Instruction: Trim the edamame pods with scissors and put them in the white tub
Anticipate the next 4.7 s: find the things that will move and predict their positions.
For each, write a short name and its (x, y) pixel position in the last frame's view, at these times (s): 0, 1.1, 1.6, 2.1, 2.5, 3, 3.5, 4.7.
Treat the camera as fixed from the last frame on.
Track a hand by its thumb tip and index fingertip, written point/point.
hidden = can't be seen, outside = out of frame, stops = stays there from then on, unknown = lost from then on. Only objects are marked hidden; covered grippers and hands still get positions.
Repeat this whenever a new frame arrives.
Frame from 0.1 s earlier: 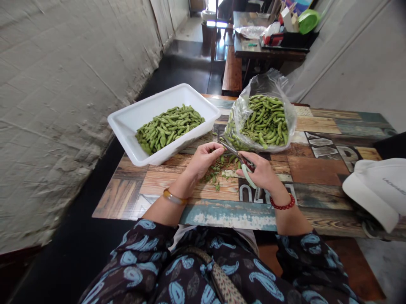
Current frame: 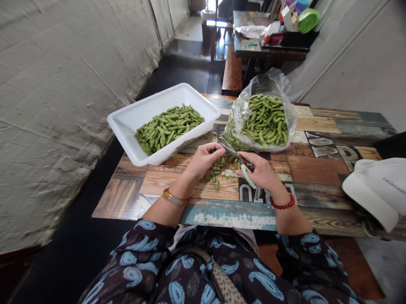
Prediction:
scissors with mint-green handles: (239, 157) (240, 156) (238, 159) (238, 159) (248, 153) (253, 148) (250, 149) (239, 159)
small bunch of edamame pods: (219, 149) (221, 146) (218, 151) (217, 153) (218, 152) (229, 152) (222, 146) (218, 151)
left hand: (227, 151)/(225, 154) (223, 147)/(217, 147) (227, 152)/(227, 154) (227, 154)/(229, 156) (223, 149)/(224, 150) (234, 154)/(228, 157) (233, 151)/(226, 152) (231, 153)/(224, 154)
right hand: (236, 171)/(236, 154) (238, 167)/(238, 153) (236, 171)/(235, 155) (236, 173)/(235, 157) (243, 162)/(244, 149) (246, 158)/(249, 143) (244, 160)/(247, 145) (237, 171)/(236, 156)

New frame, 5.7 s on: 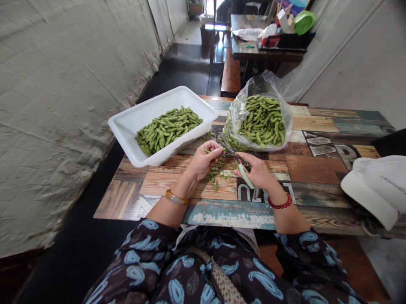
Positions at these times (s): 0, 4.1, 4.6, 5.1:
scissors with mint-green handles: (237, 157) (259, 148) (249, 149) (239, 158)
small bunch of edamame pods: (212, 152) (226, 158) (224, 151) (219, 154)
left hand: (225, 150)/(218, 151) (230, 155)/(230, 151) (233, 151)/(229, 153) (229, 154)/(229, 156)
right hand: (234, 171)/(234, 155) (251, 156)/(250, 142) (241, 161)/(245, 150) (236, 172)/(235, 154)

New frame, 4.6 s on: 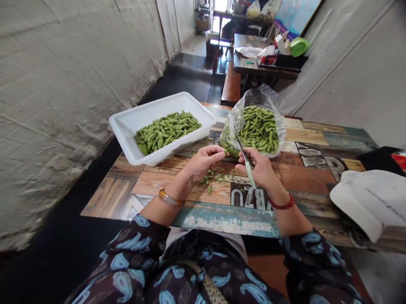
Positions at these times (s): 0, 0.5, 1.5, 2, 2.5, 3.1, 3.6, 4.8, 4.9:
scissors with mint-green handles: (244, 155) (234, 163) (234, 163) (232, 163) (237, 161) (235, 161) (235, 163) (231, 159) (234, 156)
small bunch of edamame pods: (220, 155) (215, 157) (214, 157) (212, 157) (216, 157) (216, 154) (217, 158) stops
left hand: (228, 156)/(224, 158) (224, 158)/(225, 160) (225, 160)/(223, 162) (224, 160)/(224, 162) (224, 159)/(221, 160) (220, 154)/(219, 152) (227, 160)/(226, 163) (216, 152)/(217, 154) (213, 149)/(214, 153)
right hand: (236, 166)/(240, 156) (230, 176)/(230, 158) (231, 175)/(231, 160) (230, 176)/(230, 159) (232, 172)/(233, 159) (230, 174)/(231, 157) (229, 176)/(230, 159) (220, 173)/(225, 157) (224, 170)/(228, 157)

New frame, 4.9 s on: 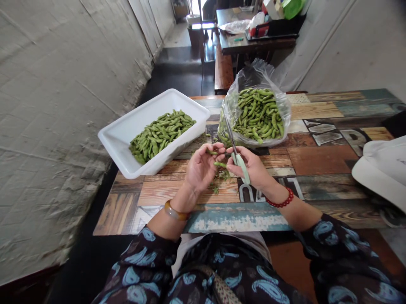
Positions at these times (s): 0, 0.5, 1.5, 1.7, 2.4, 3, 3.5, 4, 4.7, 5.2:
scissors with mint-green handles: (235, 150) (243, 150) (234, 159) (233, 159) (235, 156) (234, 158) (236, 154) (251, 147) (316, 111) (277, 76)
clear plastic bag of edamame: (257, 109) (257, 109) (257, 109) (257, 109) (257, 109) (257, 109) (257, 109) (257, 109) (252, 113) (249, 115)
small bunch of edamame pods: (216, 158) (224, 158) (213, 159) (213, 158) (207, 155) (213, 156) (215, 153) (161, 129) hidden hidden
left hand: (209, 147)/(211, 152) (234, 161)/(232, 162) (227, 157)/(230, 162) (227, 158)/(228, 164) (220, 152)/(215, 153) (223, 153)/(221, 159) (221, 154)/(222, 160) (168, 124)/(172, 122) (242, 97)/(231, 82) (231, 88)/(234, 95)
right hand: (226, 168)/(228, 152) (233, 163)/(234, 149) (233, 177)/(231, 158) (233, 175)/(231, 158) (231, 173)/(231, 155) (231, 173)/(232, 155) (235, 167)/(233, 153) (242, 156)/(243, 139) (295, 113)/(300, 104) (271, 90)/(273, 84)

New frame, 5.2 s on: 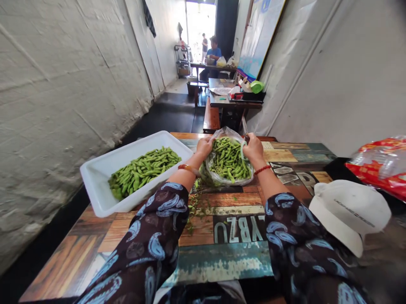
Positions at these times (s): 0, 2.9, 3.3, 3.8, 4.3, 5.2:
scissors with mint-green handles: (246, 133) (263, 209) (221, 210) (215, 203) (224, 200) (237, 198)
left hand: (214, 138)/(216, 142) (186, 194)/(188, 187) (176, 199)/(180, 194) (196, 208)/(199, 206) (200, 209)/(200, 208) (199, 221)/(204, 218)
right hand: (243, 142)/(244, 138) (253, 216)/(251, 206) (227, 220)/(221, 214) (219, 211)/(215, 208) (223, 209)/(223, 208) (228, 202)/(232, 201)

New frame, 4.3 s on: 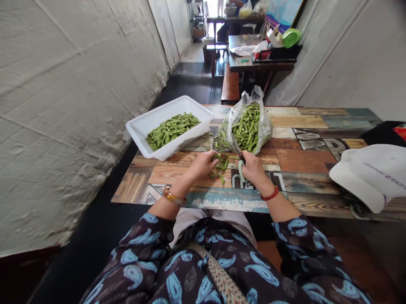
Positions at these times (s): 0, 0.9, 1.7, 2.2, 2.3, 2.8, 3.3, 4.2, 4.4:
scissors with mint-green handles: (240, 155) (252, 153) (251, 153) (248, 153) (247, 155) (237, 160) (247, 155) (276, 130) (265, 135)
pile of green pod trimmings: (219, 168) (213, 153) (206, 138) (210, 134) stops
handful of loose edamame pods: hidden hidden hidden hidden hidden hidden (226, 157) (229, 156) (245, 143)
left hand: (218, 161)/(218, 161) (217, 169)/(221, 168) (222, 158)/(225, 149) (210, 139)/(211, 141) (211, 140)/(213, 141) (214, 139)/(213, 141) (214, 140)/(213, 141) (229, 152)/(231, 150) (245, 147)/(251, 134)
right hand: (238, 162)/(238, 161) (243, 155)/(247, 155) (243, 157)/(246, 157) (241, 157)/(244, 158) (240, 158)/(242, 158) (237, 167)/(236, 164) (237, 160)/(236, 155) (264, 130)/(266, 125) (254, 134)/(255, 130)

